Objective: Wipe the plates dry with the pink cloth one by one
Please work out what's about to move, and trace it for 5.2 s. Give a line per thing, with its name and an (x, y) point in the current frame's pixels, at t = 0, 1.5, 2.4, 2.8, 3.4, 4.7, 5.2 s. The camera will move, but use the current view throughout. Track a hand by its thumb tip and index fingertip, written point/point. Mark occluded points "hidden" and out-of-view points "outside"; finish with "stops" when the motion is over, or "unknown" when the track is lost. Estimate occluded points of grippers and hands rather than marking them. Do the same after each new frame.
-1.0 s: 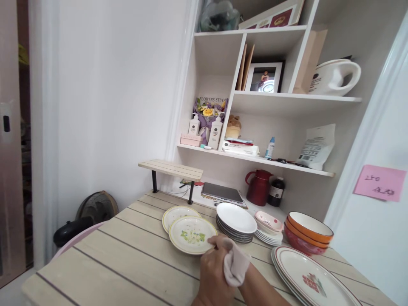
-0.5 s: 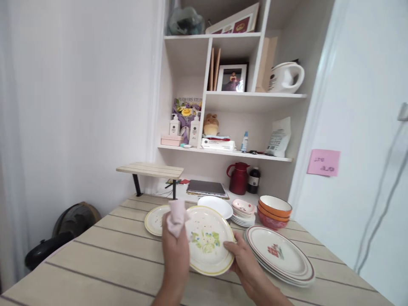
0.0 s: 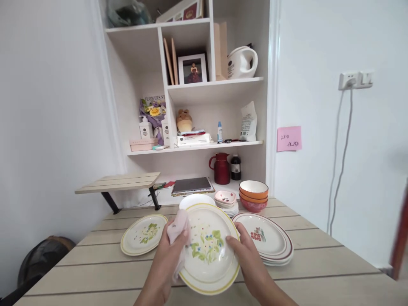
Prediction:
yellow-rimmed floral plate: (208, 248) (201, 265) (200, 267) (200, 267) (206, 254) (203, 260) (214, 243)
pink cloth: (178, 233) (197, 248) (199, 246) (204, 249) (197, 246) (202, 261) (202, 241)
left hand: (187, 229)/(180, 221) (193, 260)/(194, 254) (191, 256)/(190, 251) (201, 267)/(218, 257) (191, 262)/(200, 246) (198, 267)/(213, 254) (184, 258)/(193, 242)
right hand: (226, 238)/(224, 224) (216, 247)/(204, 249) (221, 239)/(200, 245) (220, 239)/(201, 245) (228, 233)/(209, 234) (224, 235)/(208, 237) (234, 229)/(221, 229)

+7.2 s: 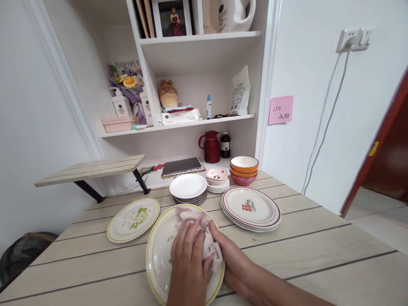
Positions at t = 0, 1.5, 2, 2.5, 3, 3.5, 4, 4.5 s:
yellow-rimmed floral plate: (185, 256) (197, 236) (201, 230) (196, 234) (209, 211) (192, 252) (202, 225) (193, 251)
pink cloth: (201, 237) (205, 234) (181, 228) (210, 238) (201, 236) (186, 235) (215, 248) (182, 236)
left hand: (205, 251)/(206, 232) (208, 253)/(211, 232) (191, 242)/(188, 221) (213, 257)/(213, 232) (204, 249)/(204, 229) (189, 243)/(188, 220) (222, 270)/(225, 241) (189, 243)/(184, 219)
right hand: (211, 222)/(192, 230) (221, 209)/(201, 215) (221, 209)/(202, 212) (220, 212)/(201, 217) (233, 198)/(215, 197) (213, 220)/(194, 225) (226, 204)/(203, 212) (214, 218)/(196, 221)

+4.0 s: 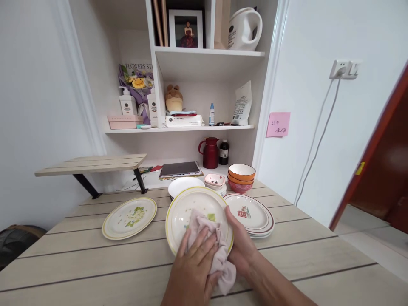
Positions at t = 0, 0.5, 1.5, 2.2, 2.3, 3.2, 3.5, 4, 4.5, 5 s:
yellow-rimmed floral plate: (200, 226) (190, 250) (191, 248) (203, 226) (201, 232) (198, 228) (196, 238) (196, 237) (196, 242) (187, 258)
pink cloth: (212, 249) (180, 235) (180, 233) (198, 239) (184, 235) (208, 243) (179, 232) (212, 251) (189, 236) (192, 235)
left hand: (216, 271)/(221, 243) (186, 243)/(183, 219) (183, 241)/(182, 218) (203, 251)/(203, 229) (192, 244)/(191, 223) (215, 263)/(216, 241) (186, 242)/(183, 221) (216, 270)/(221, 242) (195, 248)/(199, 225) (203, 250)/(200, 224)
right hand: (224, 207)/(201, 214) (213, 220)/(194, 222) (213, 218)/(196, 221) (225, 207)/(204, 209) (223, 209)/(202, 211) (223, 209)/(201, 213) (218, 213)/(200, 215) (217, 214)/(197, 222) (218, 214)/(200, 215) (207, 227)/(191, 225)

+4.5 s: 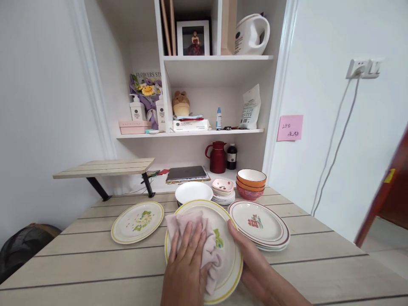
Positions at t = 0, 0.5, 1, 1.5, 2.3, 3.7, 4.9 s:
yellow-rimmed floral plate: (204, 251) (195, 268) (205, 248) (196, 255) (206, 251) (196, 267) (205, 247)
pink cloth: (197, 244) (199, 243) (186, 243) (204, 252) (179, 238) (201, 253) (215, 263)
left hand: (203, 258)/(207, 233) (211, 260)/(208, 232) (196, 250)/(188, 227) (212, 266)/(212, 237) (182, 244)/(176, 220) (212, 266)/(213, 235) (224, 284)/(226, 249)
right hand: (227, 222)/(208, 222) (216, 236)/(199, 233) (226, 223)/(210, 220) (222, 227)/(204, 230) (227, 222)/(210, 220) (219, 228)/(202, 233) (225, 221)/(208, 227)

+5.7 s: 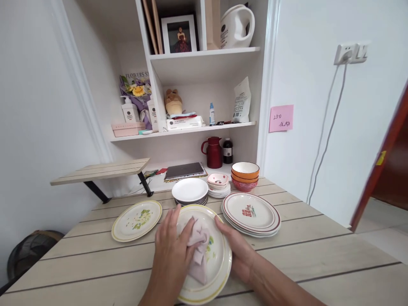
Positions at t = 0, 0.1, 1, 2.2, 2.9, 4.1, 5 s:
yellow-rimmed floral plate: (200, 253) (201, 253) (204, 241) (207, 256) (210, 258) (209, 254) (208, 264)
pink cloth: (198, 250) (198, 249) (203, 237) (202, 238) (188, 237) (208, 219) (194, 270)
left hand: (193, 238)/(196, 222) (193, 235)/(196, 212) (174, 229)/(179, 218) (190, 236)/(209, 236) (197, 258)/(206, 248) (192, 242)/(206, 233) (191, 243)/(203, 240)
right hand: (214, 218)/(198, 225) (214, 217)/(199, 224) (220, 212)/(206, 217) (213, 246)/(196, 234) (201, 246)/(180, 234) (215, 228)/(200, 214) (207, 281)/(192, 285)

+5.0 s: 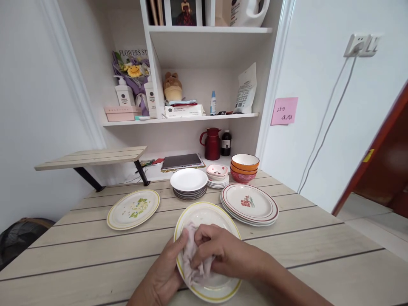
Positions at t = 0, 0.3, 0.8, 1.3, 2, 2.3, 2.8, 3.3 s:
yellow-rimmed floral plate: (208, 251) (204, 250) (205, 249) (202, 247) (202, 245) stops
pink cloth: (194, 257) (209, 270) (203, 216) (221, 259) (186, 250) (222, 228) (181, 230) (219, 220)
left hand: (192, 231)/(203, 228) (186, 226)/(202, 225) (188, 227)/(200, 225) (181, 222)/(201, 223) (175, 219)/(199, 220) (184, 224)/(199, 222) (177, 220)/(196, 217) (187, 225)/(197, 221)
right hand: (207, 268)/(192, 271) (223, 272)/(216, 287) (210, 226)/(198, 214) (234, 269)/(221, 268) (205, 275)/(191, 266) (228, 240)/(222, 234) (195, 244)/(183, 240) (229, 232)/(223, 228)

